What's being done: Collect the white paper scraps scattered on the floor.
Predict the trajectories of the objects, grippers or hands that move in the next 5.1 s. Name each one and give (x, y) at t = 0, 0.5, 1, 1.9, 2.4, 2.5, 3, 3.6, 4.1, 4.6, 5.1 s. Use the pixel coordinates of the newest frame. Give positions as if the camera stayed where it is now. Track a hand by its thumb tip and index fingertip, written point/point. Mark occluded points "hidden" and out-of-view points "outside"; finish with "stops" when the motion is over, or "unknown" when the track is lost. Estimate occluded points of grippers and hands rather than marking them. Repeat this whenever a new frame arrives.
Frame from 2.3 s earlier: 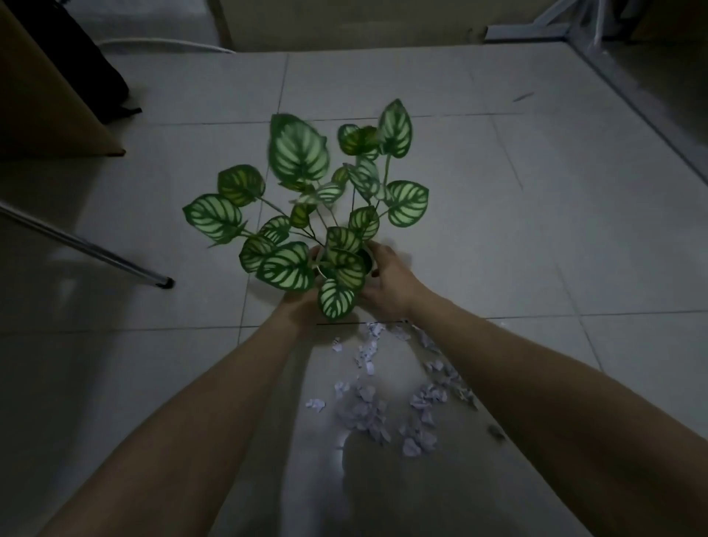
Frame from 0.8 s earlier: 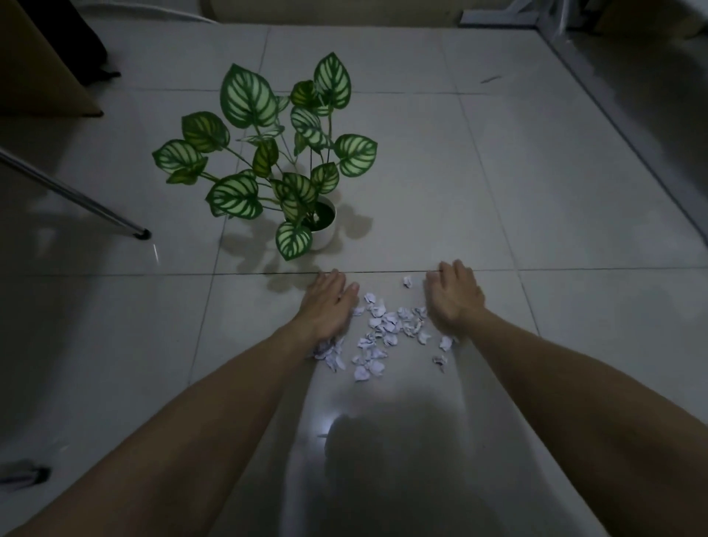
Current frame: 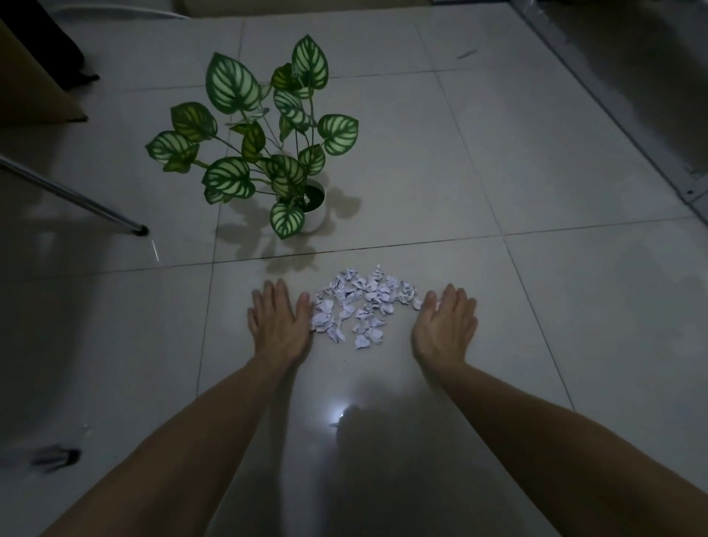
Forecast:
white paper scraps: (361, 302) (361, 305) (357, 306) (327, 290) (321, 296) (322, 296) (321, 289) (317, 281) (317, 284) (310, 286) (345, 265)
left hand: (303, 296)/(281, 282) (365, 350)/(346, 269) (363, 324)/(350, 285) (335, 278)/(341, 281) (337, 278)/(330, 291) (334, 265)/(329, 289) (336, 265)/(331, 279) (333, 258)/(331, 269) (330, 261)/(326, 273) (315, 253)/(315, 274) (365, 268)/(349, 264)
right hand: (434, 295)/(452, 288) (364, 355)/(375, 279) (349, 322)/(356, 282) (378, 299)/(362, 286) (395, 275)/(382, 269) (396, 277)/(385, 262) (394, 284)/(381, 275) (377, 268)/(377, 275) (384, 255)/(385, 276) (401, 256)/(409, 289) (391, 287)/(399, 295)

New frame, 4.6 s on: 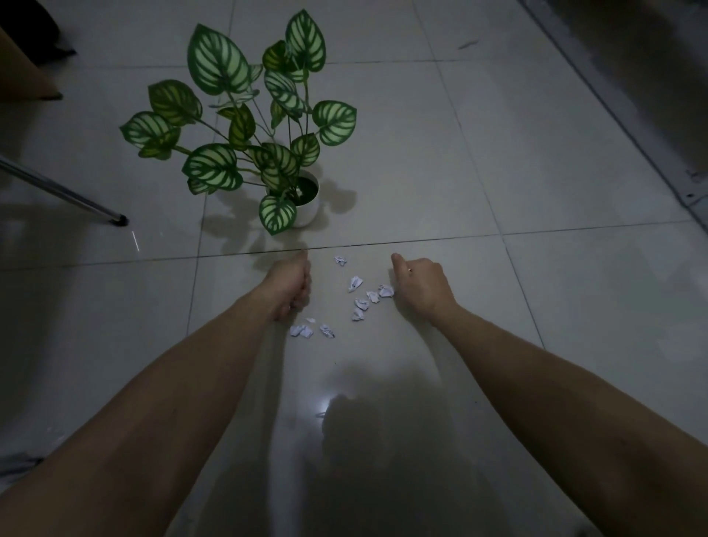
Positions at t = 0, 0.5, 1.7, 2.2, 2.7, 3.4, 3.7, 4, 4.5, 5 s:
white paper scraps: (301, 286) (339, 264) (325, 264) (322, 270) (297, 299) (287, 315) (301, 327) (265, 301) (297, 290) (435, 225)
left hand: (307, 249)/(306, 272) (360, 267)/(343, 261) (329, 259)/(330, 270) (330, 269)/(324, 275) (305, 299)/(312, 288) (313, 332)/(306, 316) (311, 331)/(305, 325) (284, 302)/(272, 306) (317, 292)/(304, 297) (447, 242)/(431, 240)
right hand: (398, 255)/(405, 290) (386, 287)/(394, 296) (354, 296)/(348, 270) (357, 287)/(363, 289) (346, 317)/(352, 315) (320, 337)/(328, 329) (324, 327)/(322, 315) (318, 333)/(312, 320) (358, 272)/(357, 278) (484, 234)/(478, 244)

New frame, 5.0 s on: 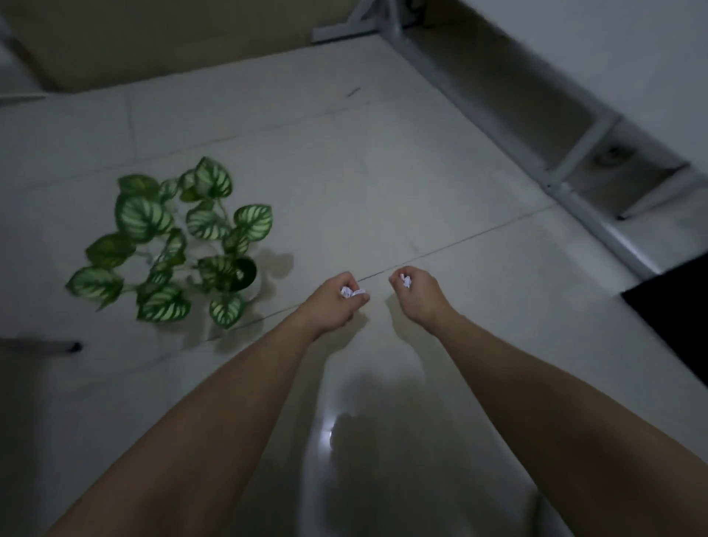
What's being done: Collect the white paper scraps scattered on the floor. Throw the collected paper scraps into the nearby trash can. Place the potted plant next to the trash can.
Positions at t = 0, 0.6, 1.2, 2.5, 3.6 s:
white paper scraps: (352, 292) outside outside outside hidden
left hand: (367, 296)/(355, 299) outside outside outside (305, 307)/(301, 316)
right hand: (395, 278)/(393, 288) outside outside outside (320, 309)/(323, 294)

